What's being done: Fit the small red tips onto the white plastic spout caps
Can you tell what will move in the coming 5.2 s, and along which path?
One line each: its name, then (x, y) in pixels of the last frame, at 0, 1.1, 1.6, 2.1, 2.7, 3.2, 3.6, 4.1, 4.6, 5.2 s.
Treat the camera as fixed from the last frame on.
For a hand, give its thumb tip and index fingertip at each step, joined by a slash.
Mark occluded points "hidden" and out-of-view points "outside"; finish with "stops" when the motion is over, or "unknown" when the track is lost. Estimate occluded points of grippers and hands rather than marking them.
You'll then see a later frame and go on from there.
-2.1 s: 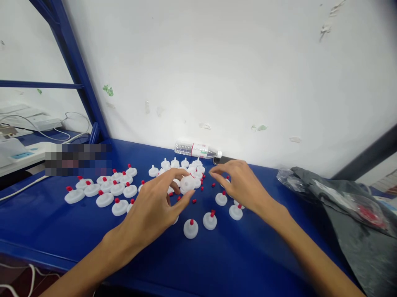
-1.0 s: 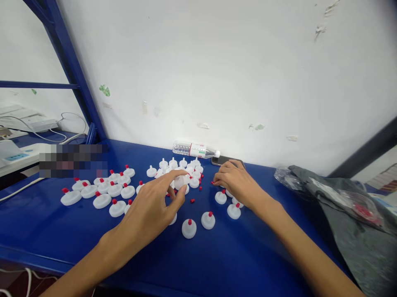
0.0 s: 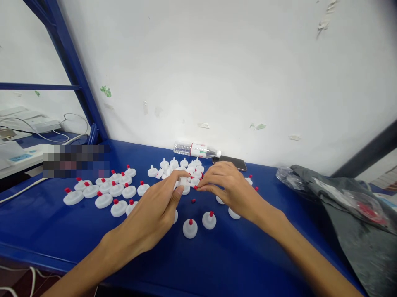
white spout cap: (178, 185) (181, 185) hidden hidden hidden (183, 186) (179, 182) (178, 182) (185, 187) (188, 192)
left hand: (186, 186)/(190, 178) (185, 184)/(191, 169) (188, 184)/(191, 169) (189, 186)/(192, 172) (183, 187)/(190, 186) (189, 190)/(193, 187) (182, 182)/(187, 178) (182, 183)/(187, 179) (184, 184)/(190, 181) (187, 185)/(192, 177)
right hand: (200, 187)/(198, 191) (206, 178)/(198, 182) (212, 182)/(208, 189) (212, 190)/(209, 191) (208, 204)/(204, 207) (194, 183)/(192, 179) (203, 184)/(194, 180) (209, 188)/(193, 184) (199, 189)/(188, 193) (193, 197)/(182, 184)

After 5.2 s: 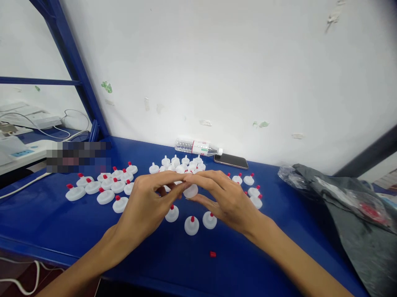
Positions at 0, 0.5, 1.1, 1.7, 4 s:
white spout cap: (190, 190) (209, 178) (207, 198) (210, 203) (210, 203)
left hand: (189, 182)/(195, 175) (187, 178)/(188, 163) (187, 180)/(192, 176) (184, 183)/(194, 179) (159, 168)/(166, 162)
right hand: (195, 195)/(185, 181) (208, 185)/(201, 171) (210, 206)/(203, 193) (212, 211)/(205, 199) (235, 200)/(228, 198)

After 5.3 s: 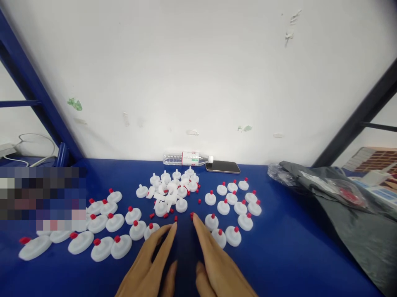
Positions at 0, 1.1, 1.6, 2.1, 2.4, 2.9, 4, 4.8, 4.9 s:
white spout cap: (181, 205) (181, 205) (188, 196) (205, 213) (199, 229) (201, 229) (213, 200) hidden hidden
small red tip: hidden (175, 220) (177, 220) (179, 218) (180, 217) (190, 227) hidden hidden hidden
right hand: (203, 270)/(193, 217) (216, 208)/(205, 190) (191, 191)/(189, 193) (195, 212)/(194, 215) (182, 249)/(183, 216) (185, 243)/(183, 218) (210, 204)/(211, 201) (197, 216)/(195, 221) (198, 217)/(197, 221)

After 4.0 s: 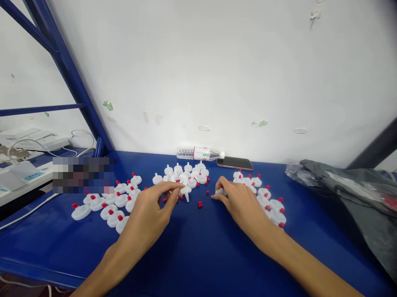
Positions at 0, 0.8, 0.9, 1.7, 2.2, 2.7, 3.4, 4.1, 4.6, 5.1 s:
white spout cap: (185, 191) (188, 194) (189, 196) (192, 199) (193, 200) (199, 210) (225, 209) stops
small red tip: (200, 205) hidden hidden (204, 189) (199, 193) (198, 206) (228, 202) stops
white spout cap: hidden hidden hidden hidden hidden hidden hidden (183, 192) (186, 196) (198, 199)
left hand: (181, 189)/(185, 190) (186, 206)/(194, 205) (187, 206)/(195, 203) (189, 206)/(198, 195) (192, 205)/(198, 195) (198, 216)/(198, 203) (194, 209)/(201, 196) (179, 197)/(182, 187) (179, 202)/(187, 191) (194, 207)/(203, 191)
right hand: (216, 195)/(218, 192) (203, 204)/(201, 208) (203, 205)/(202, 208) (206, 191)/(203, 192) (201, 193)/(198, 195) (202, 210)/(196, 215) (221, 207)/(223, 208) (268, 211)/(262, 213) (258, 204)/(254, 209) (213, 187)/(210, 190)

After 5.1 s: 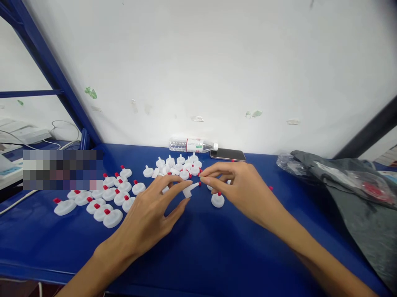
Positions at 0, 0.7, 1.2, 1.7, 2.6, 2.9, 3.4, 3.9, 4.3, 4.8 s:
white spout cap: (188, 191) (191, 196) (216, 200) (219, 197) (192, 198) (191, 201) (187, 203) (183, 210) (197, 207) (211, 204)
left hand: (184, 199)/(193, 182) (188, 205)/(191, 182) (180, 195)/(189, 181) (165, 186)/(167, 179) (153, 217)/(158, 219) (161, 206)/(163, 212) (178, 198)/(181, 200) (184, 197)/(175, 179) (190, 211)/(194, 195) (163, 189)/(165, 181)
right hand: (203, 178)/(200, 181) (197, 190)/(196, 192) (223, 193)/(220, 200) (217, 180)/(215, 183) (187, 204)/(187, 191) (187, 208)/(186, 196) (181, 213)/(182, 200) (174, 221)/(180, 203) (188, 220)/(187, 212) (216, 196)/(214, 200)

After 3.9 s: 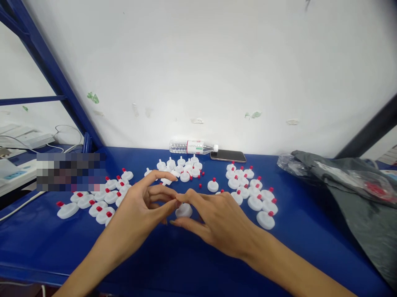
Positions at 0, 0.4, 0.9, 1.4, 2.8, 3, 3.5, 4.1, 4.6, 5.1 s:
white spout cap: (184, 211) (198, 208) (212, 205) hidden hidden hidden hidden hidden hidden hidden
white spout cap: hidden hidden hidden hidden (195, 209) (191, 204) (185, 209) (189, 231) (196, 229) (192, 221)
small red tip: (174, 194) (174, 194) (174, 194) (174, 195) hidden (177, 188) (182, 193) (189, 211) (191, 213) (192, 214)
left hand: (185, 198)/(176, 181) (191, 213)/(195, 197) (164, 191)/(167, 183) (171, 196)/(176, 195) (177, 195)/(182, 186) (180, 192)/(181, 184) (188, 195)/(185, 187) (196, 219)/(197, 207) (199, 221)/(204, 200) (180, 208)/(185, 193)
right hand: (175, 223)/(181, 204) (189, 222)/(188, 213) (217, 197)/(215, 201) (207, 188)/(212, 197) (190, 218)/(190, 210) (185, 214)/(181, 191) (176, 223)/(178, 194) (182, 224)/(186, 211) (197, 224)/(194, 230) (195, 213)/(192, 216)

